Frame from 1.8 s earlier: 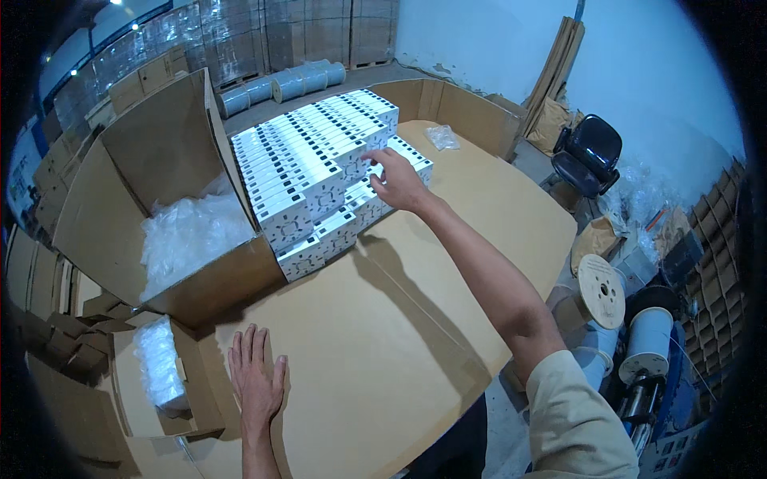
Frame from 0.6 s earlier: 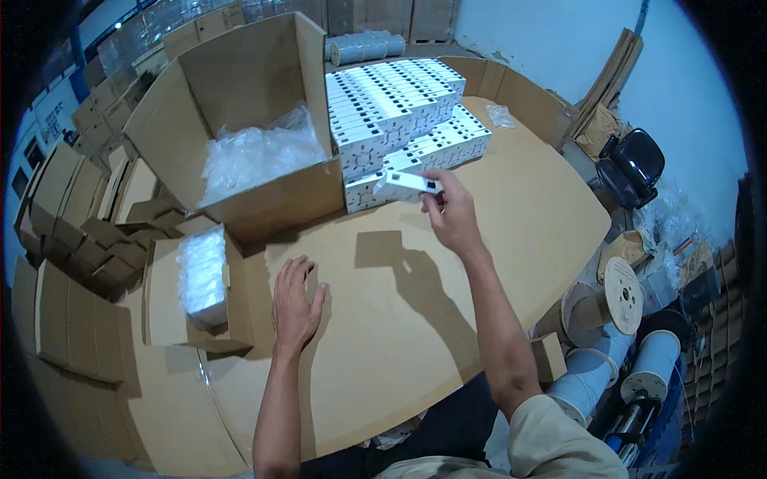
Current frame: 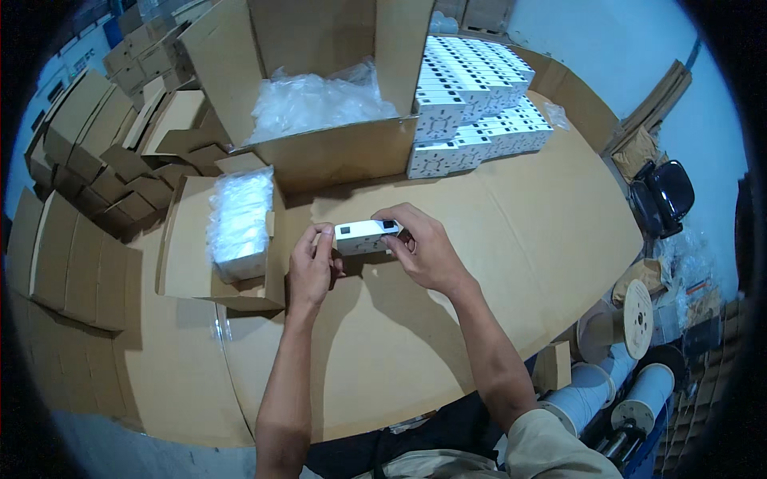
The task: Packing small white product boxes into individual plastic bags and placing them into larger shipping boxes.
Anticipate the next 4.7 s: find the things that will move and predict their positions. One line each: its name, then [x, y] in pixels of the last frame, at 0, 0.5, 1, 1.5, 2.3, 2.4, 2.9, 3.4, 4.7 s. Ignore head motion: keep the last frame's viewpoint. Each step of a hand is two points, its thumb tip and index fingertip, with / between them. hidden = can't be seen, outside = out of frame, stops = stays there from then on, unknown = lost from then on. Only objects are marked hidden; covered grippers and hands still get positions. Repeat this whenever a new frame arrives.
small white product box with logo: [364, 237] [364, 213] [370, 227] stops
left hand: [328, 228]/[339, 230] [343, 231]/[334, 209] [347, 243]/[341, 223] [327, 242]/[321, 215] [332, 85]/[333, 81] [330, 88]/[332, 85] [367, 116]/[358, 108] [360, 79]/[351, 74] [343, 44]/[318, 24]
right hand: [392, 239]/[383, 220] [390, 233]/[395, 215] [395, 238]/[399, 211] [414, 231]/[409, 201] [419, 232]/[411, 212] [416, 233]/[410, 212] [416, 236]/[411, 213] [416, 235]/[411, 213] [421, 227]/[418, 216]

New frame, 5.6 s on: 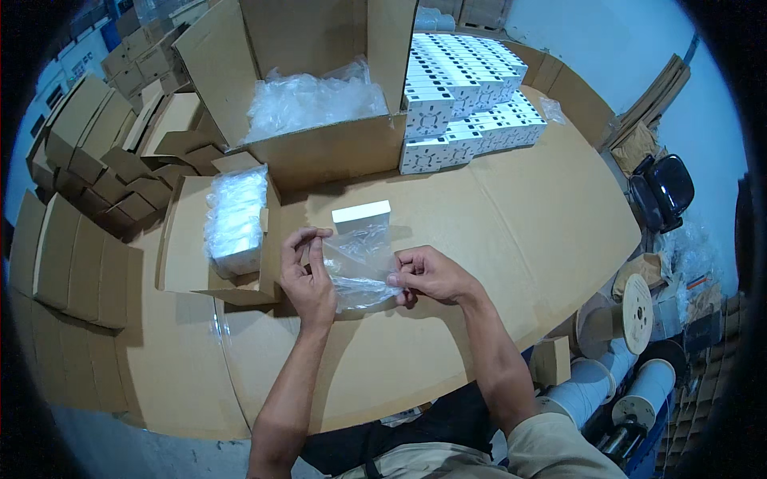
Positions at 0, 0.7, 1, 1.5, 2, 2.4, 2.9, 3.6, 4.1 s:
clear plastic bag: [360, 271] [373, 270] [368, 263] [379, 256] [369, 274] [369, 275] [366, 278] [359, 272] [371, 276]
left hand: [316, 240]/[315, 230] [341, 247]/[341, 245] [329, 244]/[330, 240] [360, 263]/[353, 251] [334, 246]/[342, 247] [330, 247]/[339, 245] [373, 266]/[342, 235] [383, 280]/[342, 234] [381, 285]/[355, 253]
right hand: [388, 281]/[393, 282] [404, 230]/[399, 235] [378, 248]/[387, 244] [402, 233]/[404, 237] [396, 235]/[388, 241] [398, 245]/[400, 231] [371, 259]/[368, 240] [356, 266]/[340, 250] [358, 220]/[350, 216]

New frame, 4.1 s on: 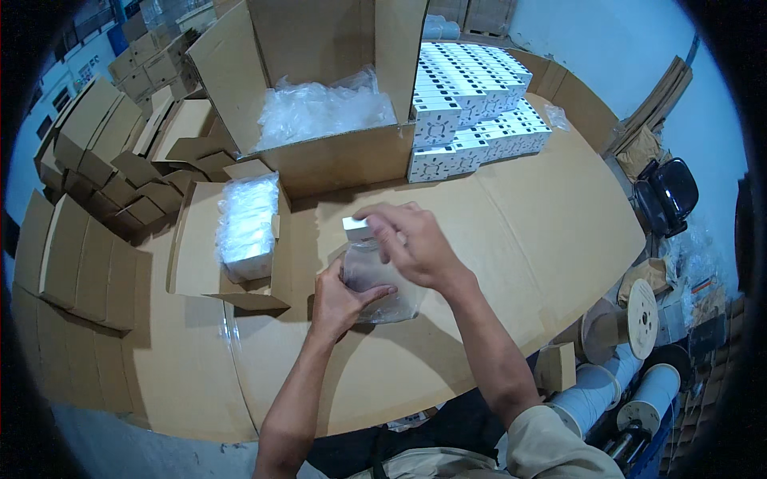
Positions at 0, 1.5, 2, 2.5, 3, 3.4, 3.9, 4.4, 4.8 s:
small white product box with logo: [363, 228] [381, 197] [376, 232] [371, 236] [373, 246] [360, 241] [363, 254] stops
clear plastic bag: [382, 281] [375, 279] [370, 281] [374, 287] [373, 284] [362, 276] [365, 266] [368, 249] [363, 247]
left hand: [392, 291]/[367, 259] [388, 282]/[363, 256] [385, 281]/[359, 250] [374, 266]/[361, 253] [354, 251]/[357, 255] [334, 243]/[345, 245] [327, 240]/[338, 232] [322, 237]/[341, 222] [313, 233]/[336, 217]
right hand: [372, 227]/[364, 223] [411, 212]/[420, 199] [408, 222]/[414, 212] [401, 224]/[406, 214] [397, 231]/[402, 221] [394, 236]/[390, 231] [394, 228]/[391, 228] [407, 220]/[402, 218] [378, 252]/[373, 231]

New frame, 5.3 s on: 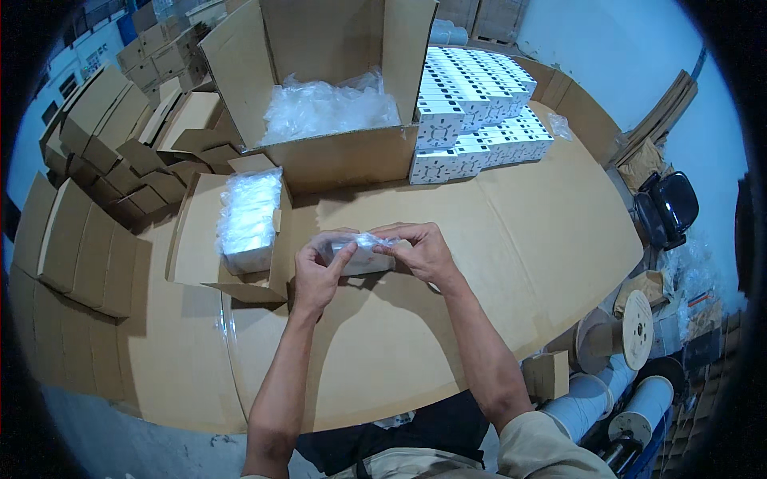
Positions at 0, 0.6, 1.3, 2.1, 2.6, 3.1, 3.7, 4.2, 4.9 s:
small white product box with logo: [364, 256] [364, 257] [365, 255] [365, 255] [375, 254] [362, 258] [366, 248] [242, 234] [242, 261]
clear plastic bag: [363, 251] [361, 253] [361, 251] [359, 253] [373, 252] [361, 257] [366, 248] [239, 232] [239, 260]
left hand: [356, 247]/[351, 234] [348, 239]/[341, 244] [346, 238]/[337, 237] [346, 237]/[333, 233] [372, 267]/[371, 251] [362, 259]/[356, 243] [361, 291]/[336, 256] [348, 375]/[324, 340] [344, 370]/[323, 336]
right hand: [378, 248]/[371, 236] [377, 246]/[387, 244] [401, 256]/[386, 242] [380, 253]/[370, 238] [381, 258]/[373, 239] [382, 259]/[377, 239] [391, 245]/[387, 232] [285, 236]/[283, 221] [270, 257]/[266, 241]

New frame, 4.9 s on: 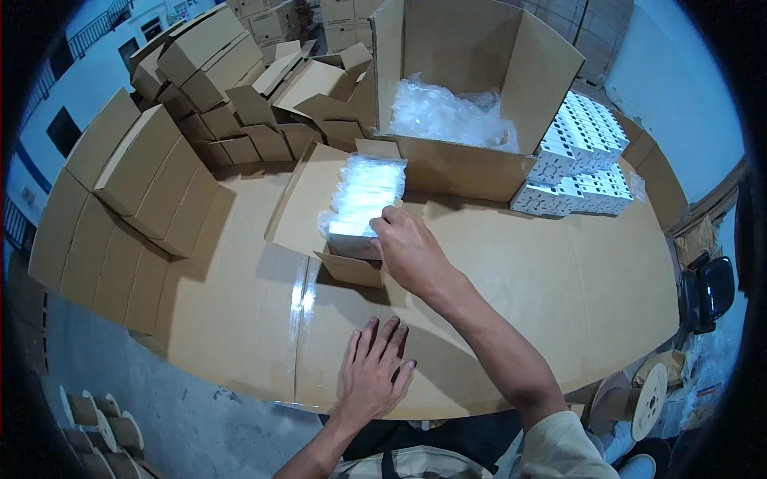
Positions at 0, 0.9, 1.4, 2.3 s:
right hand: [375, 241]/[375, 225] [364, 248]/[361, 236] [374, 237]/[377, 230] [442, 234]/[447, 221]

